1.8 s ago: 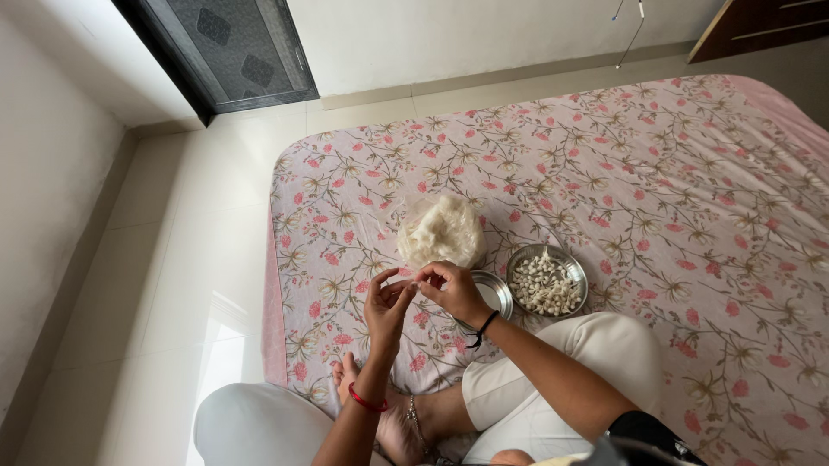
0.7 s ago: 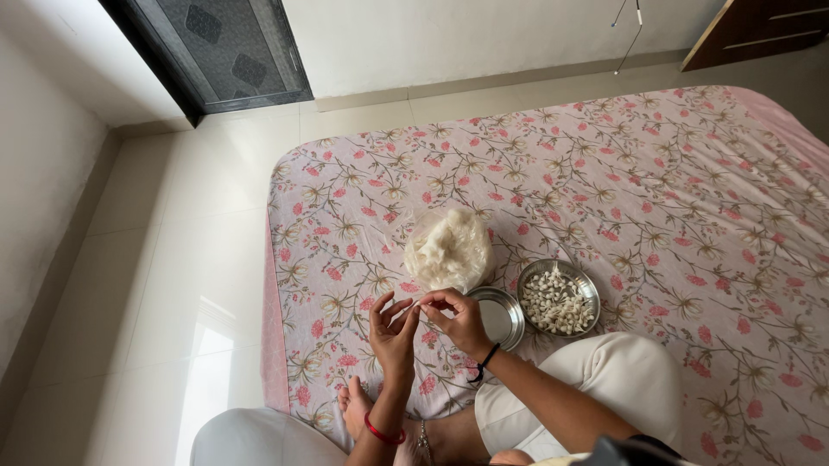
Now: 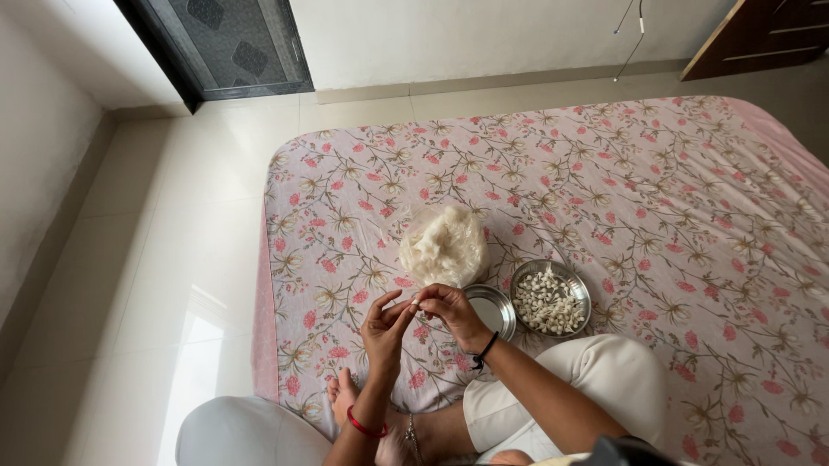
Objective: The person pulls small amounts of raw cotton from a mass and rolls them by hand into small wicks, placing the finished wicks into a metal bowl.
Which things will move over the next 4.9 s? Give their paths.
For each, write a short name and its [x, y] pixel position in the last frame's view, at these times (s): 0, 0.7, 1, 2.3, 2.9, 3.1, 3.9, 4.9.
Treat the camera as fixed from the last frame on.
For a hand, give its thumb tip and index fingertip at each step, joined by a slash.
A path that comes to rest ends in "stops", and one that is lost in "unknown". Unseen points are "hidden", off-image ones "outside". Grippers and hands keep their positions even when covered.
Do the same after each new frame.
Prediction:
small white cotton wick: [416, 303] [421, 327] [417, 321] [416, 320] [416, 321] [415, 320] [406, 321] [421, 323]
left hand: [410, 308]/[399, 292] [418, 330]/[408, 293] [419, 339]/[401, 290] [410, 321]/[409, 296] [407, 319]/[404, 295] [405, 318]/[400, 294] [396, 316]/[391, 297] [410, 318]/[408, 300]
right hand: [425, 302]/[420, 302] [426, 329]/[419, 324] [424, 327]/[422, 322] [423, 346]/[414, 311] [424, 323]/[420, 317] [422, 332]/[414, 308] [449, 305]/[458, 294] [441, 316]/[436, 306]

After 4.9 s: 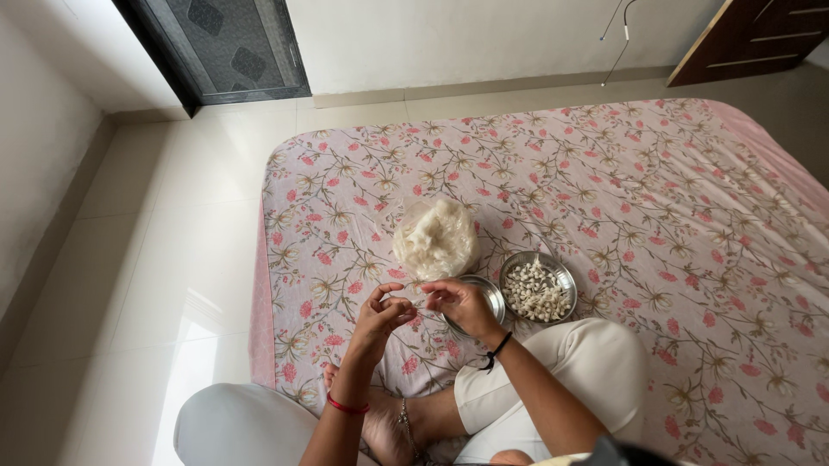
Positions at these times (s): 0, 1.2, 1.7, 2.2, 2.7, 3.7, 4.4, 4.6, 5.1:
small white cotton wick: [412, 308] [425, 297] [426, 301] [420, 303] stops
left hand: [401, 303]/[399, 287] [423, 311]/[417, 290] [423, 311]/[417, 285] [414, 306]/[408, 285] [411, 305]/[412, 288] [417, 309]/[417, 290] [411, 305]/[410, 292] stops

